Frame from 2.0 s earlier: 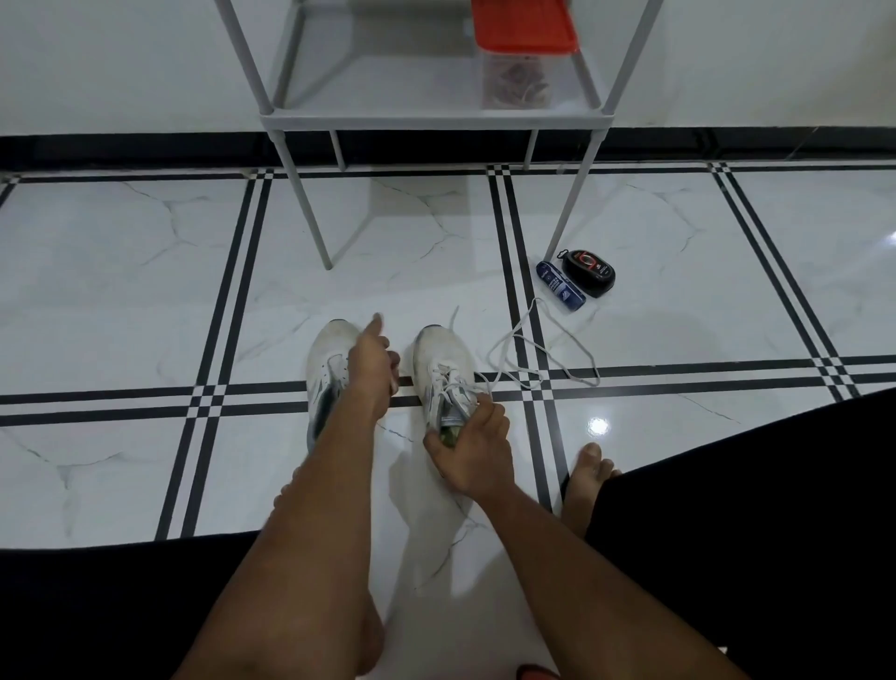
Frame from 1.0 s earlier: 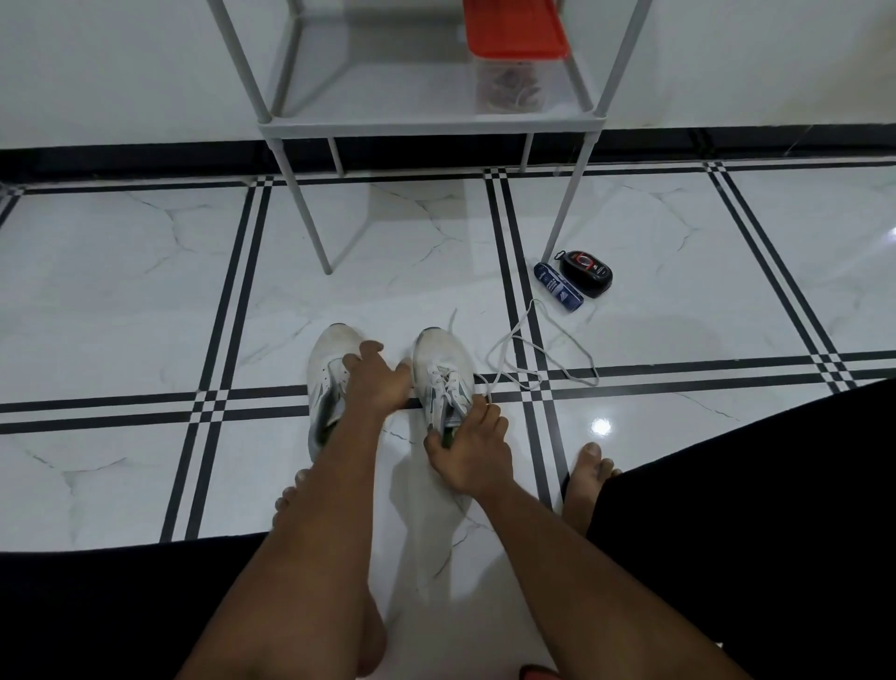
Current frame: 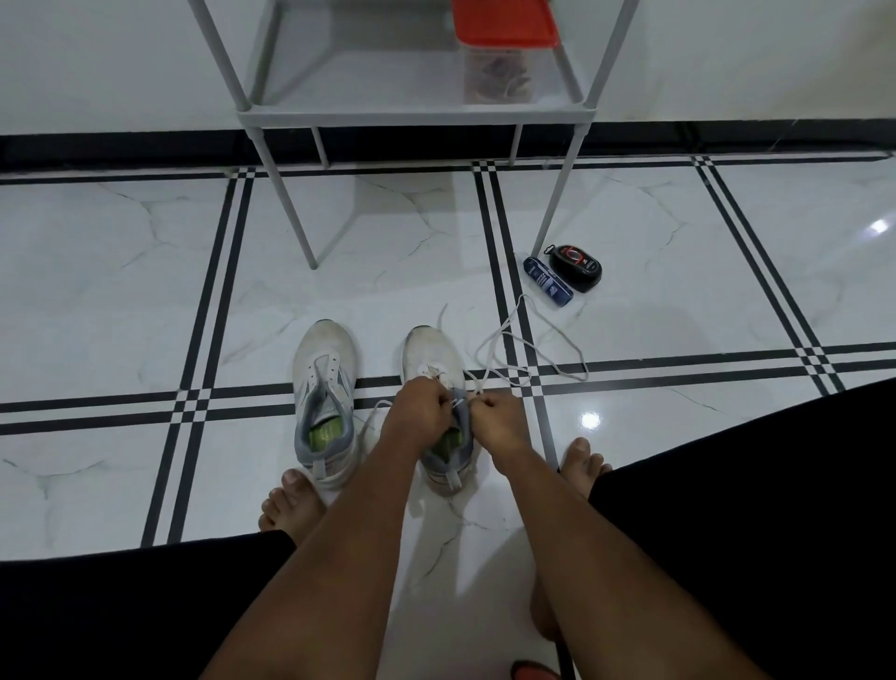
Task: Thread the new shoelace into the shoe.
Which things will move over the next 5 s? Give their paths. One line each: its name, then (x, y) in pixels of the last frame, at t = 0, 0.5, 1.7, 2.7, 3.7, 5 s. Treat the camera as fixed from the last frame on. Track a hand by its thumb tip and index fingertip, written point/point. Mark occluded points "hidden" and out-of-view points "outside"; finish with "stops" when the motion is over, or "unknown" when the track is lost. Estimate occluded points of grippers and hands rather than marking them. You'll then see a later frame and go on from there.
white shoelace: (441, 390) (453, 394) (444, 383) (441, 376) (446, 369) (439, 354)
left hand: (448, 403)/(443, 417) (448, 394)/(442, 396) (434, 402)/(436, 380) (428, 397)/(415, 407) (432, 402)/(412, 408) (374, 315)/(389, 313)
right hand: (478, 410)/(479, 423) (470, 400)/(471, 421) (456, 391)/(465, 414) (463, 375)/(454, 374) (446, 346)/(462, 375) (478, 329)/(501, 357)

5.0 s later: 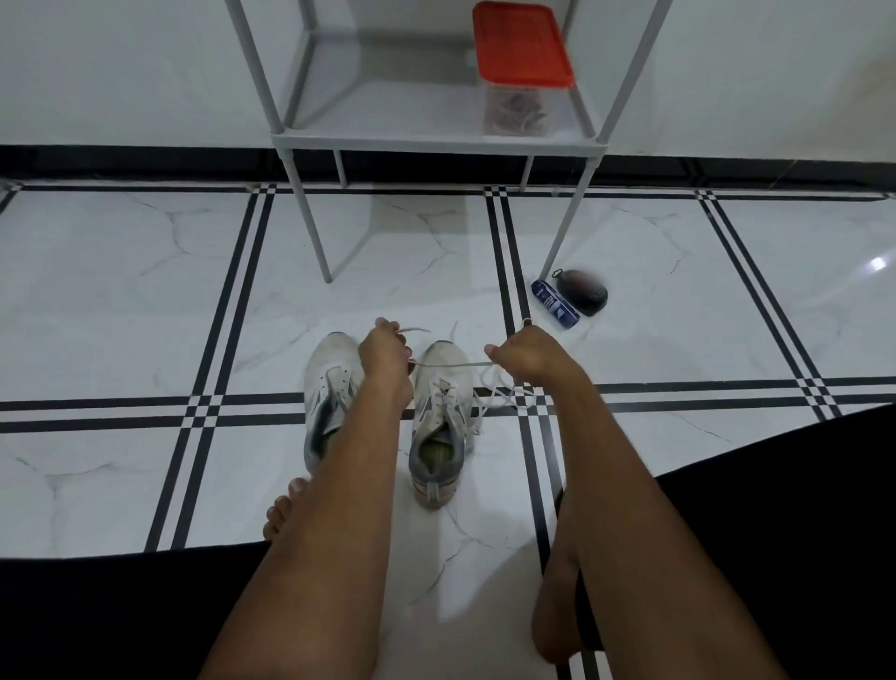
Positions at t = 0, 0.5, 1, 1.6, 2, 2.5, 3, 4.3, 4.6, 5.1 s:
white shoelace: (451, 369) (465, 374) (472, 367) (445, 398) (438, 397) (432, 399) (430, 399) (433, 396) stops
left hand: (390, 329)/(404, 328) (448, 346)/(446, 339) (460, 347)/(449, 343) (438, 426)/(433, 416) (421, 418)/(432, 419) (416, 425)/(426, 420) (417, 426)/(429, 424) (402, 354)/(401, 376) (403, 381)/(410, 381) (395, 370)/(406, 358)
right hand: (489, 346)/(511, 374) (479, 317)/(493, 353) (488, 328)/(482, 326) (455, 393)/(452, 397) (439, 420)/(439, 421) (442, 418)/(439, 422) (436, 420)/(438, 427) (423, 446)/(473, 422) (425, 445)/(468, 428) (428, 445)/(464, 436)

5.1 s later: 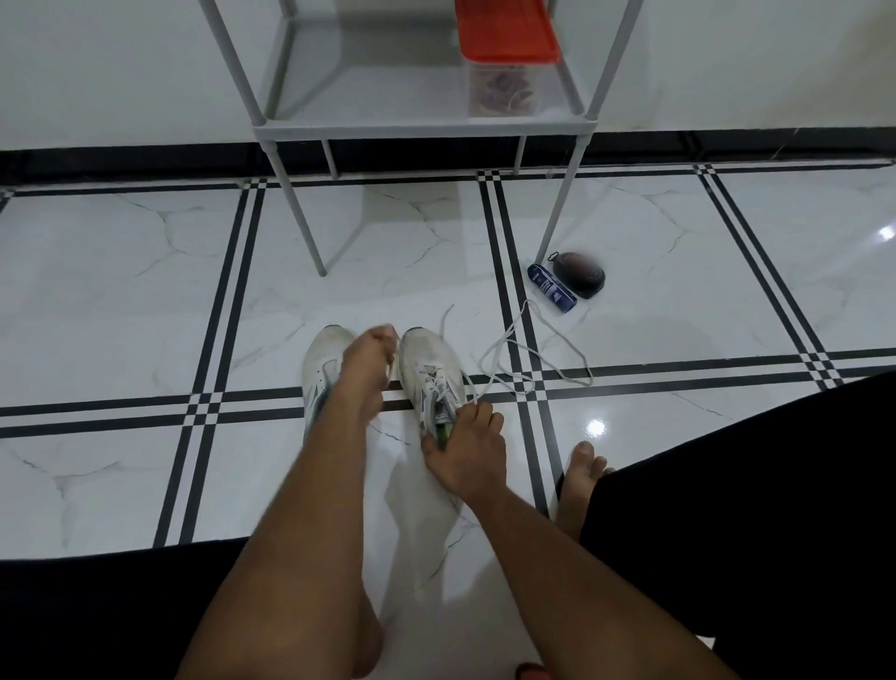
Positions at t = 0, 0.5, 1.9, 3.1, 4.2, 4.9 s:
white sneaker: (440, 402) (436, 402) (446, 432) (446, 432) (436, 413) (435, 420)
white shoelace: (426, 381) (434, 376) (440, 302) (433, 273) (435, 378) (433, 393)
left hand: (389, 361)/(398, 348) (430, 378)/(411, 404) (415, 234)/(436, 248) (417, 167)/(424, 169) (418, 385)/(421, 388) (424, 408)/(431, 423)
right hand: (426, 435)/(462, 424) (442, 385)/(447, 406) (455, 235)/(449, 255) (443, 192)/(442, 207) (454, 380)/(458, 389) (439, 404)/(441, 419)

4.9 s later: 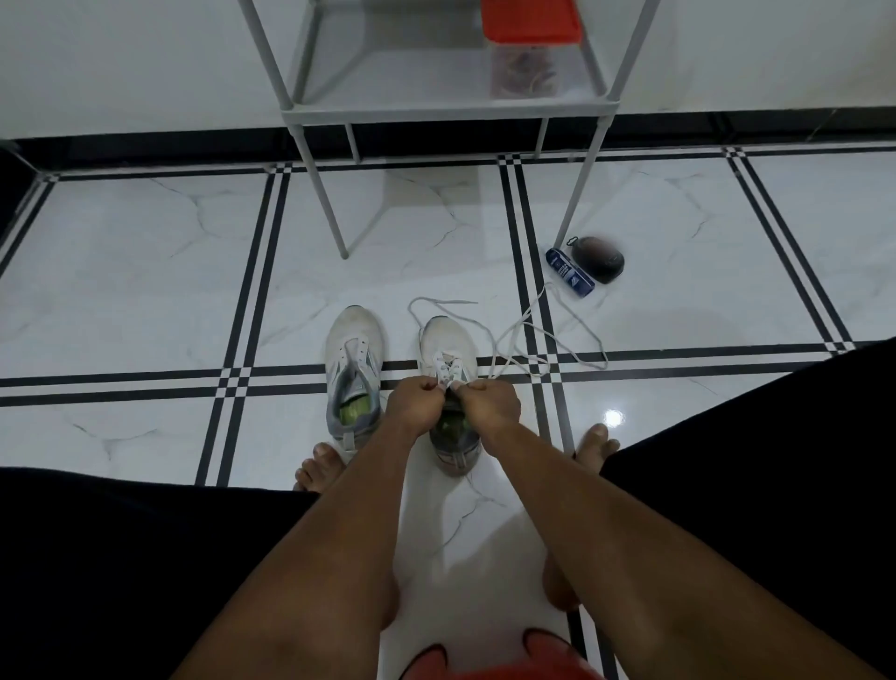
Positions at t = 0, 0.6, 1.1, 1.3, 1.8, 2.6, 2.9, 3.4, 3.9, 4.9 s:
white shoelace: (449, 372) (457, 373) (455, 356) (459, 339) (464, 286) (467, 257) (471, 255) (473, 252) (474, 251) (454, 374)
left hand: (440, 386)/(447, 400) (436, 392)/(439, 397) (441, 313)/(454, 323) (443, 256)/(458, 268) (444, 155)/(465, 167) (466, 137)/(466, 131) (469, 125)/(477, 125) (471, 124)/(481, 124) (471, 124)/(479, 125) (451, 384)/(445, 401)
right hand: (454, 383)/(456, 397) (475, 395)/(472, 388) (467, 301)/(456, 306) (483, 256)/(466, 266) (482, 181)/(461, 194) (487, 144)/(482, 145) (490, 136)/(482, 136) (494, 137)/(487, 133) (496, 136)/(486, 134) (465, 394)/(478, 397)

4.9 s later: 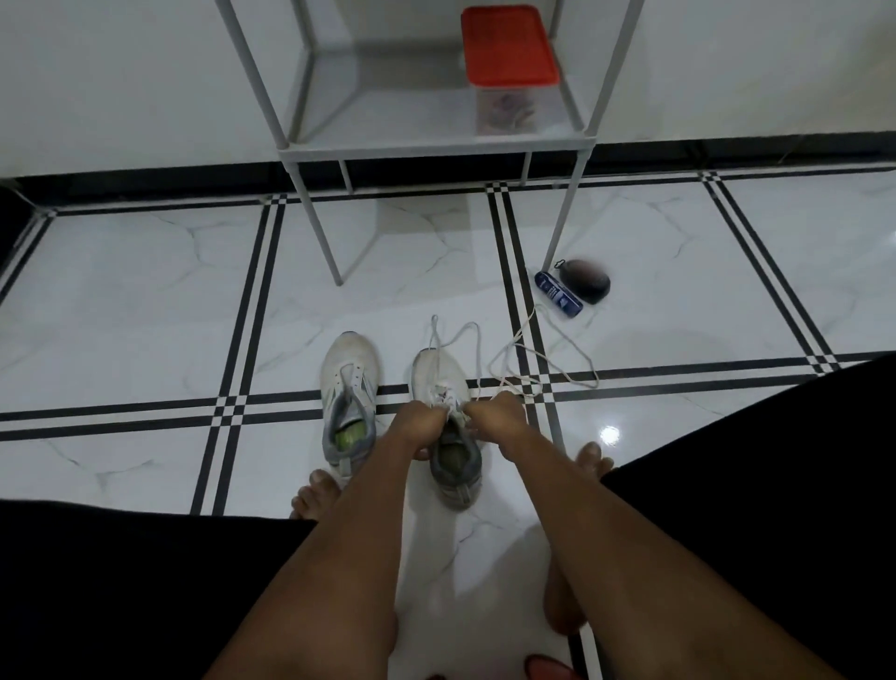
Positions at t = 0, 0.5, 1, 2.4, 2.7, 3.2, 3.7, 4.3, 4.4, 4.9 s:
white sneaker: (448, 428) (449, 440) (449, 440) (446, 428) (437, 413) (446, 421) stops
left hand: (445, 407)/(440, 424) (447, 330)/(457, 343) (443, 394)/(440, 383) (427, 431)/(422, 437) (411, 401)/(397, 407) (451, 387)/(444, 386) (444, 395)/(440, 388) (446, 383)/(446, 376) (441, 383)/(444, 378) (460, 394)/(442, 376)
right hand: (460, 416)/(472, 419) (441, 392)/(432, 392) (456, 375)/(452, 375) (473, 430)/(475, 439) (475, 409)/(487, 424) (456, 366)/(454, 380) (452, 389)/(460, 381) (449, 379)/(442, 386) (443, 380)/(440, 388) (457, 384)/(452, 385)

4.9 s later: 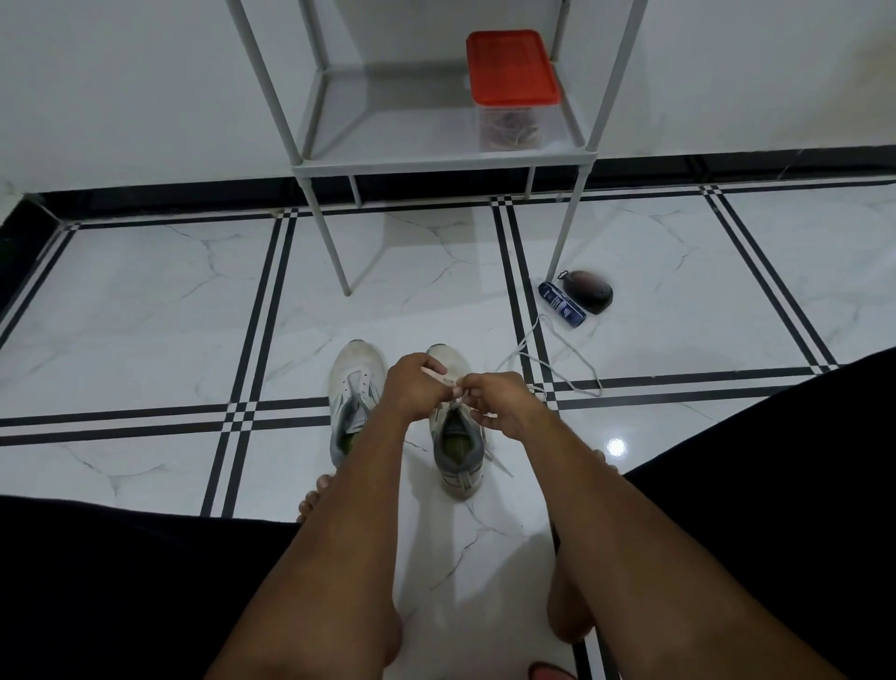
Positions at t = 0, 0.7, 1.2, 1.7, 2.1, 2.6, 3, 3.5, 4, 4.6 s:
white sneaker: (455, 423) (455, 423) (448, 420) (449, 425) (450, 425) (448, 419) (450, 400) (494, 397) (518, 412) (518, 412)
white shoelace: (452, 390) (449, 404) (446, 400) (443, 406) (443, 407) (445, 410) (445, 410) (445, 410) hidden hidden
white shoelace: (550, 360) (550, 360) (550, 360) (550, 360) (550, 360) (550, 360) (540, 355) (537, 346) (392, 325) (437, 377)
left hand: (465, 400)/(447, 382) (443, 399)/(448, 403) (403, 404)/(411, 406) (387, 402)/(378, 399) (397, 392)/(383, 393) (448, 405)/(430, 417) (442, 410)/(429, 408) (493, 398)/(486, 401) (346, 296)/(392, 301) (426, 399)/(434, 396)
right hand: (462, 390)/(457, 391) (460, 406)/(460, 400) (476, 406)/(479, 405) (503, 417)/(511, 419) (486, 435)/(491, 431) (508, 416)/(515, 415) (494, 394)/(509, 388) (536, 325)/(542, 345) (421, 307)/(416, 309) (479, 367)/(484, 371)

